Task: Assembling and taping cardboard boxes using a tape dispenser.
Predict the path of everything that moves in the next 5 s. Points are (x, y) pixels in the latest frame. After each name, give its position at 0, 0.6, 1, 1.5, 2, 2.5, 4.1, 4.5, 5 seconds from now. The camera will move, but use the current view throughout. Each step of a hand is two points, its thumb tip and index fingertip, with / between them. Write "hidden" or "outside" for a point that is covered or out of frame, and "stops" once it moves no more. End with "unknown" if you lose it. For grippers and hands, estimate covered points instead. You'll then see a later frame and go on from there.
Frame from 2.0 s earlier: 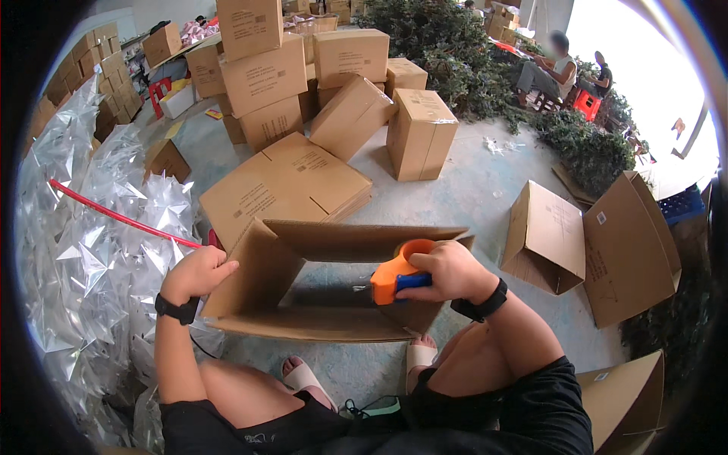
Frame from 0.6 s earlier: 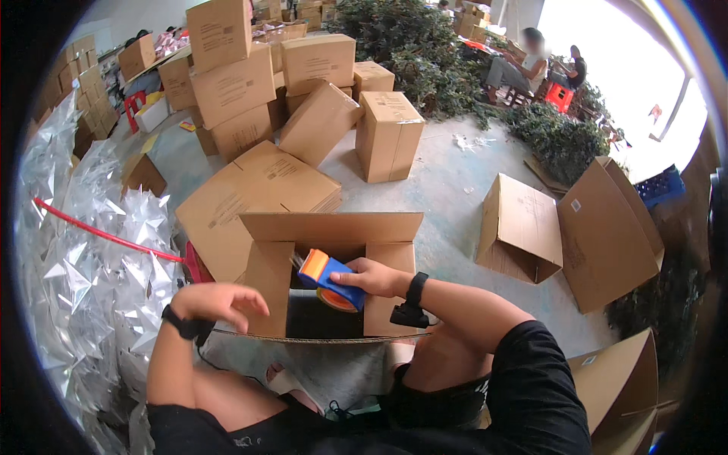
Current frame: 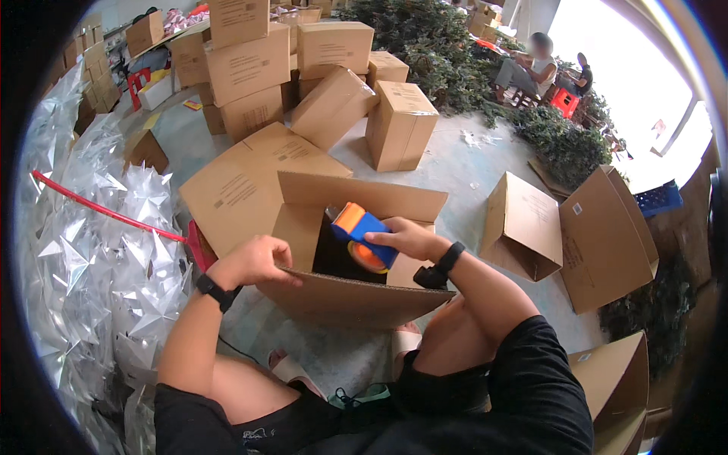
brown cardboard box: (347, 256) (354, 251) (350, 248) (343, 280) (335, 290) (339, 301) (334, 305) stops
orange and blue tape dispenser: (364, 237) (453, 155) (414, 177) (400, 225) (367, 266) (361, 281) (341, 289) (341, 296) (342, 297)
left hand: (294, 284)/(284, 268) (305, 248)/(267, 234) (300, 242)/(269, 217) (290, 231)/(267, 228) (277, 208)/(272, 222) (274, 237)/(266, 249) (302, 286)/(284, 243) (302, 282)/(284, 237) (269, 245)/(261, 242)
right hand: (366, 236)/(370, 242) (440, 170)/(454, 164) (420, 187)/(427, 185) (384, 264)/(414, 241) (357, 310)/(378, 275) (360, 321)/(369, 288) (348, 299)/(342, 298) (346, 312)/(343, 305) (348, 314)/(347, 310)

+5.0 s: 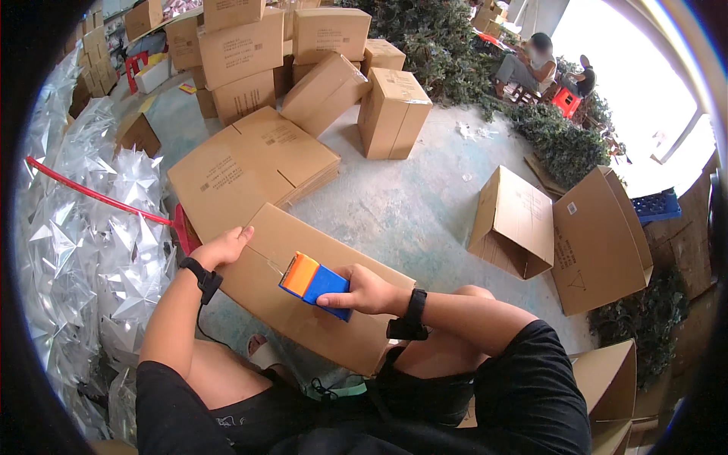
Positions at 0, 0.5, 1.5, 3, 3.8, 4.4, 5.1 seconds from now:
orange and blue tape dispenser: (315, 284) (318, 284) (317, 285) (303, 270) (317, 286) (314, 285) (312, 288)
left hand: (251, 229)/(244, 226) (252, 227)/(234, 246) (281, 252)/(286, 264) (273, 234)/(274, 240) (228, 207)/(232, 209) (250, 232)/(253, 231) (253, 231)/(244, 249)
right hand: (319, 303)/(321, 298) (322, 301)/(323, 295) (321, 301)/(322, 298) (312, 272)/(308, 283) (318, 286)/(337, 301) (313, 275)/(332, 292) (311, 279)/(332, 295)

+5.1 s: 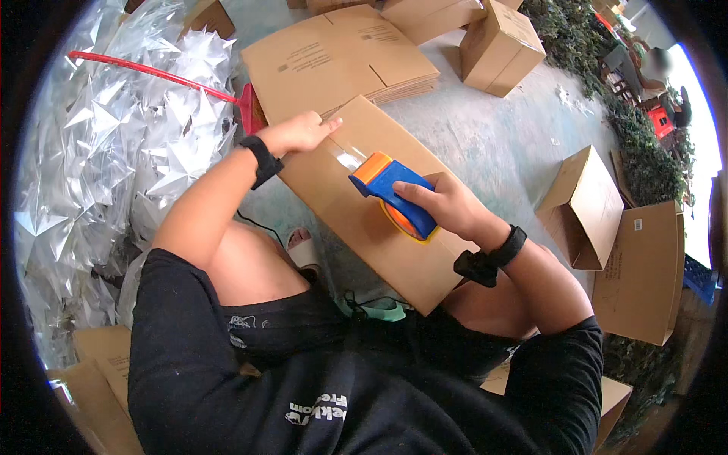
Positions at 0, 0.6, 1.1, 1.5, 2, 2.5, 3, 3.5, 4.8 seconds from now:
brown cardboard box: (375, 205) (386, 204) (393, 205) (393, 207) (398, 208) (385, 200) (389, 146) (390, 151) (439, 144)
orange and blue tape dispenser: (394, 195) (454, 242) (521, 300) (502, 297) (492, 291) (475, 290) (499, 139) (447, 229) (448, 227)
left hand: (337, 118)/(320, 137) (348, 117)/(317, 134) (342, 117)/(311, 135) (341, 116)/(312, 135) (404, 190)/(378, 132) (439, 312)/(475, 242) (357, 109)/(328, 105) (310, 155)/(309, 192) (411, 190)/(415, 216)
right hand: (399, 184)/(410, 209) (463, 238)/(468, 253) (525, 301)/(536, 308) (504, 294)/(519, 303) (489, 275)/(502, 291) (443, 271)/(441, 264) (498, 153)/(518, 162) (448, 245)/(461, 232) (457, 256)/(464, 236)

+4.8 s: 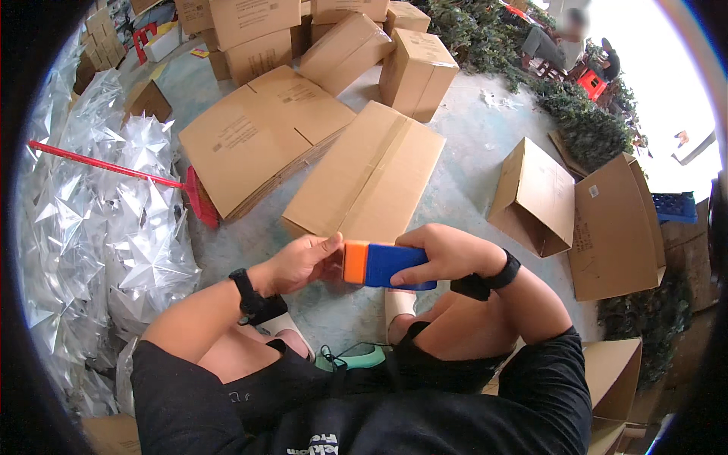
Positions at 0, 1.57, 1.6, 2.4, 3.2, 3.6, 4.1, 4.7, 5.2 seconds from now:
brown cardboard box: (366, 182) (366, 182) (366, 182) (366, 182) (354, 184) (361, 178) (318, 263) (323, 254) (343, 256)
orange and blue tape dispenser: (384, 265) (377, 301) (376, 299) (456, 290) (356, 283) (331, 267) (396, 163) (385, 208) (400, 197)
left hand: (344, 240)/(356, 263) (337, 273)/(352, 284) (339, 268)/(351, 279) (252, 187)/(250, 196) (275, 156)/(274, 165) (298, 178)/(276, 173) (242, 182)/(228, 196) (259, 180)/(243, 194) (281, 181)/(274, 167)
right hand: (399, 290)/(405, 268) (400, 327)/(396, 298) (399, 324)/(396, 295) (460, 288)/(476, 296) (330, 272)/(335, 271) (317, 270)/(336, 262) (400, 152)/(401, 175) (380, 202)/(402, 213) (393, 197)/(412, 206)

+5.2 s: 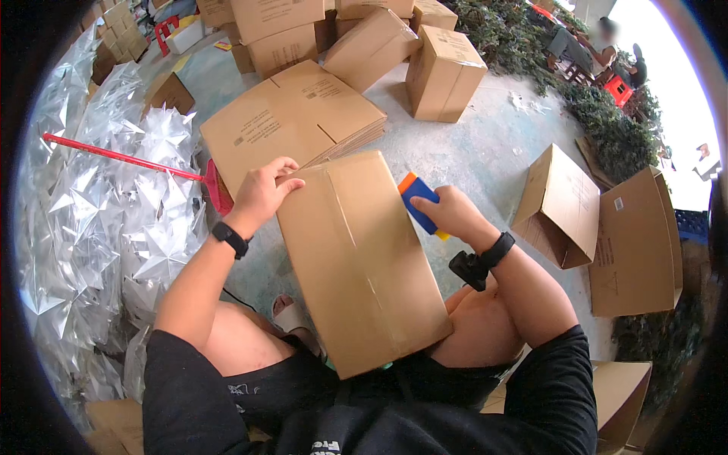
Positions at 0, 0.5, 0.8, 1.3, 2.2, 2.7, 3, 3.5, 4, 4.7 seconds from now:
brown cardboard box: (361, 262) (376, 242) (399, 224) (376, 207) (348, 173) (348, 173) (348, 173) (348, 173) (343, 180) (353, 173)
orange and blue tape dispenser: (422, 204) (432, 180) (449, 156) (437, 164) (382, 229) (373, 236) (387, 260) (386, 274) (380, 274) (359, 277)
left hand: (300, 182)/(293, 167) (338, 210)/(313, 183) (371, 266)/(377, 209) (354, 279)/(399, 266) (336, 206)/(351, 212) (336, 205)/(338, 210) (273, 174)/(276, 179) (249, 160)/(245, 166) (257, 176)/(257, 162) (316, 200)/(283, 167)
right hand: (415, 203)/(434, 213) (427, 177)/(435, 198) (451, 152)/(443, 163) (445, 159)/(438, 170) (391, 239)/(399, 230) (387, 251)/(387, 241) (404, 267)/(405, 269) (389, 271)/(407, 285) (378, 261)/(390, 282) (349, 270)/(372, 278)

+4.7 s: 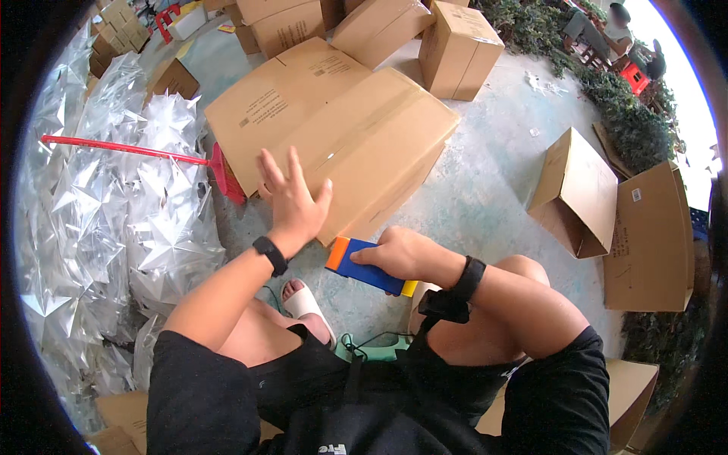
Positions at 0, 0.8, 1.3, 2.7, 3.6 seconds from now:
orange and blue tape dispenser: (369, 265) (345, 256) (444, 248) (400, 261) (408, 228)
left hand: (322, 182)/(287, 148) (336, 218)/(349, 199) (341, 223)/(354, 199) (281, 145)/(269, 145) (282, 149)/(262, 138)
right hand: (358, 258)/(382, 266) (347, 263)/(381, 269) (404, 273)/(408, 270) (392, 263)/(405, 258) (401, 229)/(414, 229)

